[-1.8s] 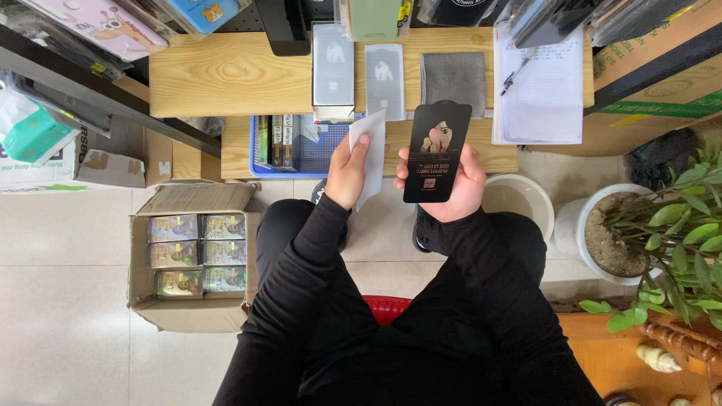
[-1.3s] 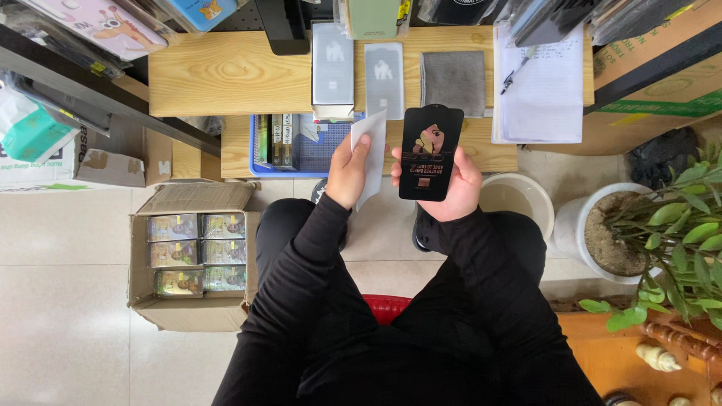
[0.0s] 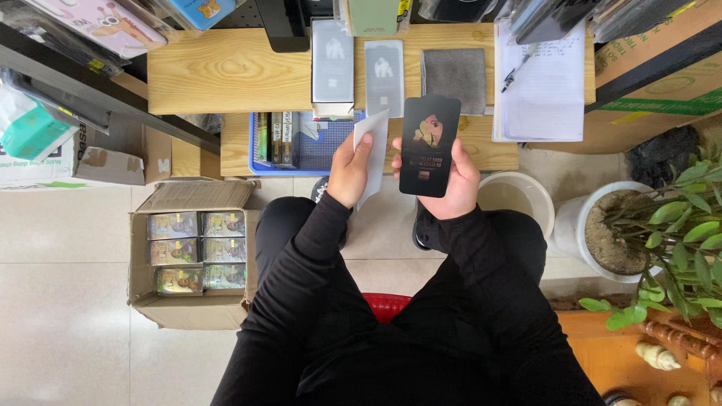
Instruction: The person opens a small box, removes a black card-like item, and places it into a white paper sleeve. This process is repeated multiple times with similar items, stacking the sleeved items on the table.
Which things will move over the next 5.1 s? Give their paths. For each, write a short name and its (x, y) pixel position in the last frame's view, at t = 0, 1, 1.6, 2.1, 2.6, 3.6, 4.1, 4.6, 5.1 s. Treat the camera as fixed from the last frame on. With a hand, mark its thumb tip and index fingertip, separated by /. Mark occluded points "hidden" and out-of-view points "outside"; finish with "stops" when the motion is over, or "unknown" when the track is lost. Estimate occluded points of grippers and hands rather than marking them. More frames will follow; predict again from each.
black screen protector with gorilla print: (430, 145) (377, 157) (376, 172) (376, 170) (376, 170) (394, 200) (399, 206) (491, 147) (474, 157)
white translucent paper sleeve: (371, 156) (358, 151) (372, 169) (374, 168) (373, 168) (390, 195) (399, 203) (398, 200) (405, 216)
left hand: (367, 140)/(378, 133) (349, 136)/(366, 104) (345, 137)/(388, 118) (346, 135)/(390, 117) (347, 134)/(390, 115) (398, 156)/(425, 172) (405, 159)/(424, 174) (416, 188)/(412, 191) (429, 210)/(419, 212)
right hand: (459, 147)/(422, 135) (380, 179)/(405, 136) (405, 174)/(406, 150) (406, 171)/(406, 145) (406, 169)/(404, 143) (417, 181)/(402, 150) (429, 202)/(399, 156) (553, 126)/(499, 92) (533, 126)/(472, 99)

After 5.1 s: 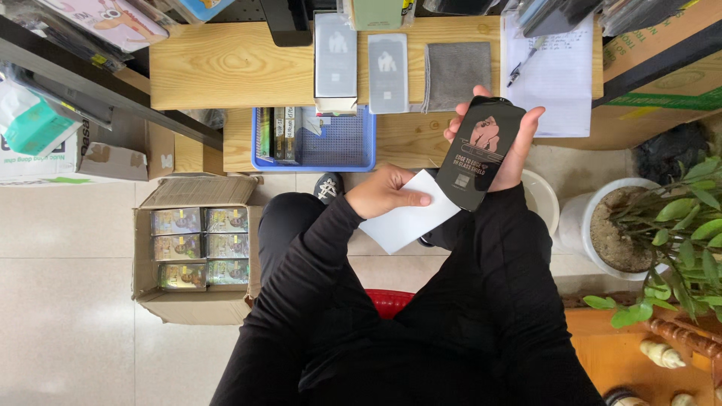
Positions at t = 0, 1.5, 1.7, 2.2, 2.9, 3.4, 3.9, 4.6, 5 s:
black screen protector with gorilla print: (479, 152) (399, 183) (399, 181) (399, 133) (402, 137) (402, 130) (399, 130) (405, 136) (407, 137)
white translucent paper sleeve: (410, 212) (399, 179) (399, 177) (399, 133) (403, 137) (402, 130) (399, 130) (405, 135) (407, 137)
left hand: (433, 206)/(424, 208) (414, 158)/(408, 162) (411, 154)/(406, 153) (373, 132)/(359, 121) (395, 146)/(366, 131) (372, 137)/(368, 123) (368, 136)/(363, 121) (399, 147)/(371, 136) (401, 148)/(368, 144)
right hand: (540, 121)/(478, 93) (415, 159)/(414, 147) (416, 155)/(415, 140) (421, 140)/(428, 136) (405, 147)/(437, 142) (431, 139)/(440, 129) (426, 141)/(446, 115) (428, 140)/(440, 135) (409, 150)/(440, 135)

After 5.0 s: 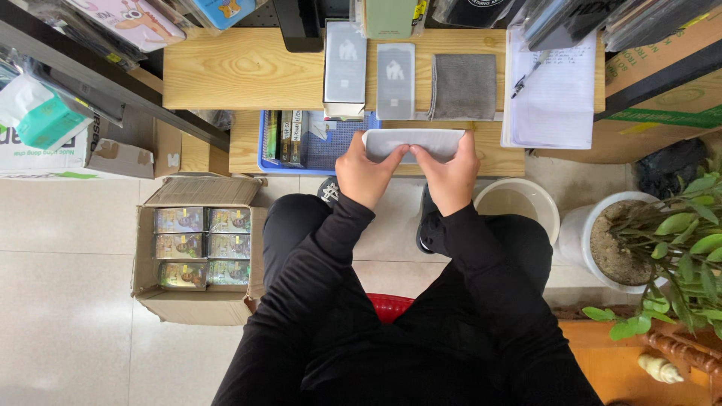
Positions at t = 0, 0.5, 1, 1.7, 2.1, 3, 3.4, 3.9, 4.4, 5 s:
black screen protector with gorilla print: (413, 143) (410, 140) (409, 135) (389, 95) (343, 61) hidden hidden hidden hidden hidden
white translucent paper sleeve: (413, 143) (410, 140) (409, 135) (389, 95) (343, 61) stops
black screen protector with gorilla print: hidden hidden hidden hidden hidden hidden (395, 83) (404, 111) (411, 121) (399, 129)
white translucent paper sleeve: (395, 81) (395, 81) (395, 81) (395, 81) (395, 81) (395, 81) (396, 81) (406, 109) (413, 117) (397, 125)
left hand: (407, 154)/(375, 149) (400, 145)/(382, 140) (380, 136)/(375, 134) (379, 139)/(382, 148) (410, 202)/(398, 215) (380, 145)/(390, 166) (391, 115)/(392, 129) (395, 149)/(397, 155) (408, 108)/(422, 96) (378, 106)/(421, 116)
right hand: (415, 156)/(446, 142) (427, 145)/(442, 138) (441, 143)/(445, 145) (401, 129)/(406, 115) (349, 100)/(345, 85) (463, 131)/(458, 143) (459, 133)/(454, 150) (424, 129)/(426, 132) (414, 141)/(413, 153) (388, 168)/(390, 181)

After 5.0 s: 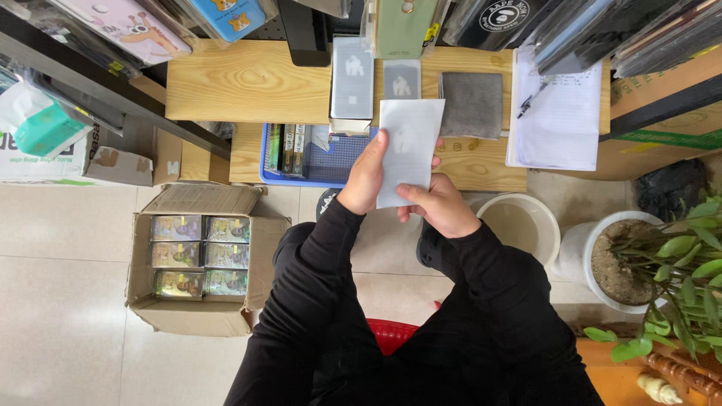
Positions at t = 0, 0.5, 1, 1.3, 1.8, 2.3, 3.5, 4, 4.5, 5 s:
black screen protector with gorilla print: (407, 153) (395, 102) (464, 156) (497, 143) (464, 162) (426, 193) (378, 154) (396, 164) (403, 171) (387, 159)
white translucent paper sleeve: (407, 152) (400, 156) (453, 212) (461, 227) (447, 227) (429, 203) (377, 152) (399, 163) (407, 171) (391, 159)
left hand: (389, 132)/(430, 141) (379, 139)/(417, 140) (429, 175)/(483, 203) (448, 201)/(492, 216) (431, 181)/(481, 196) (405, 163)/(453, 184) (350, 132)/(392, 128) (368, 139)/(414, 143) (383, 142)/(426, 154) (361, 133)/(415, 141)
right hand: (395, 191)/(397, 203) (411, 198)/(410, 198) (502, 165)/(459, 128) (550, 129)/(524, 96) (513, 132)/(490, 110) (478, 148)/(454, 122) (386, 242)/(361, 202) (411, 219)/(386, 177) (430, 206)/(423, 150) (381, 250)/(358, 212)

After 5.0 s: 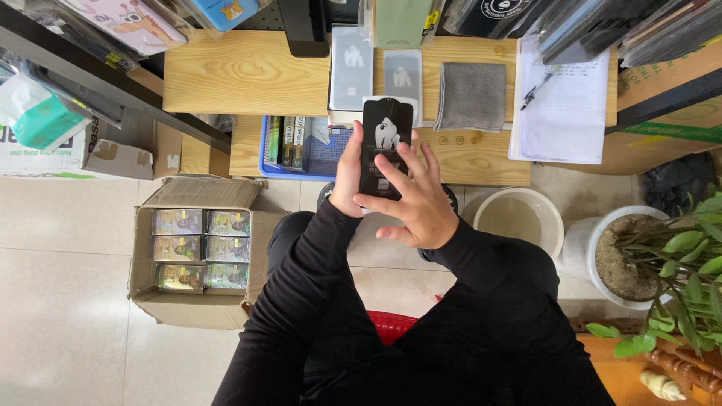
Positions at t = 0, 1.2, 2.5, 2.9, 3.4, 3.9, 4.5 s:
black screen protector with gorilla print: (385, 150) (414, 178) (358, 131) (346, 127) (360, 132) (356, 131) (367, 135)
white translucent paper sleeve: (387, 149) (413, 178) (359, 131) (348, 128) (360, 133) (358, 133) (367, 137)
left hand: (358, 122)/(413, 132) (405, 156)/(436, 166) (321, 109)/(373, 97) (307, 112)/(345, 90) (322, 115)/(340, 90) (313, 114)/(330, 86) (329, 113)/(337, 87)
right hand: (378, 242)/(355, 204) (433, 182)/(434, 127) (415, 208)/(392, 165) (418, 215)/(391, 175) (390, 233)/(370, 190) (411, 217)/(395, 173) (399, 233)/(384, 189)

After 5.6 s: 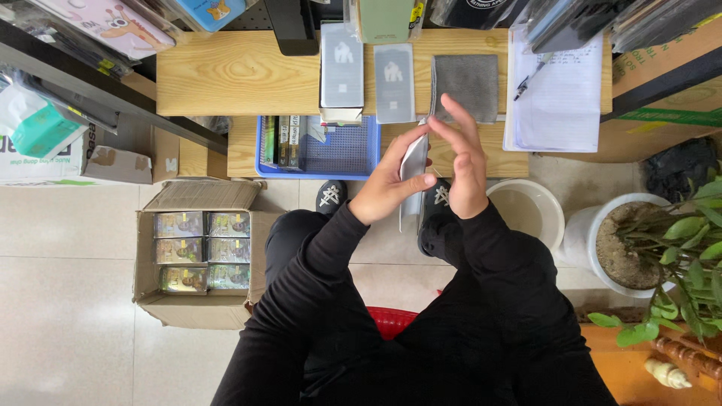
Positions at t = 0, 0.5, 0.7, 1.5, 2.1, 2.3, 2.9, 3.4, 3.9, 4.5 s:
black screen protector with gorilla print: (422, 175) (397, 162) (402, 159) (409, 162) (416, 159) (412, 157) (405, 155) (409, 155) (407, 151) (421, 144)
white translucent paper sleeve: (412, 167) (386, 151) (386, 156) (383, 131) (384, 136) (380, 133) (372, 130) (373, 129) (397, 148) (416, 140)
left hand: (435, 179)/(427, 126) (406, 149)/(378, 97) (393, 142)/(380, 97) (391, 140)/(398, 122) (397, 135)/(405, 128) (395, 132)/(401, 128) (388, 129)/(391, 125) (389, 128)/(394, 123) (387, 128)/(418, 130) (435, 163)/(427, 120)
right hand: (463, 162)/(431, 124) (396, 176)/(413, 126) (403, 173)/(409, 128) (437, 144)/(425, 120) (440, 153)/(446, 112) (436, 157)/(444, 112) (426, 172)/(427, 123) (436, 171)/(431, 119) (435, 157)/(437, 114) (431, 147)/(436, 116)

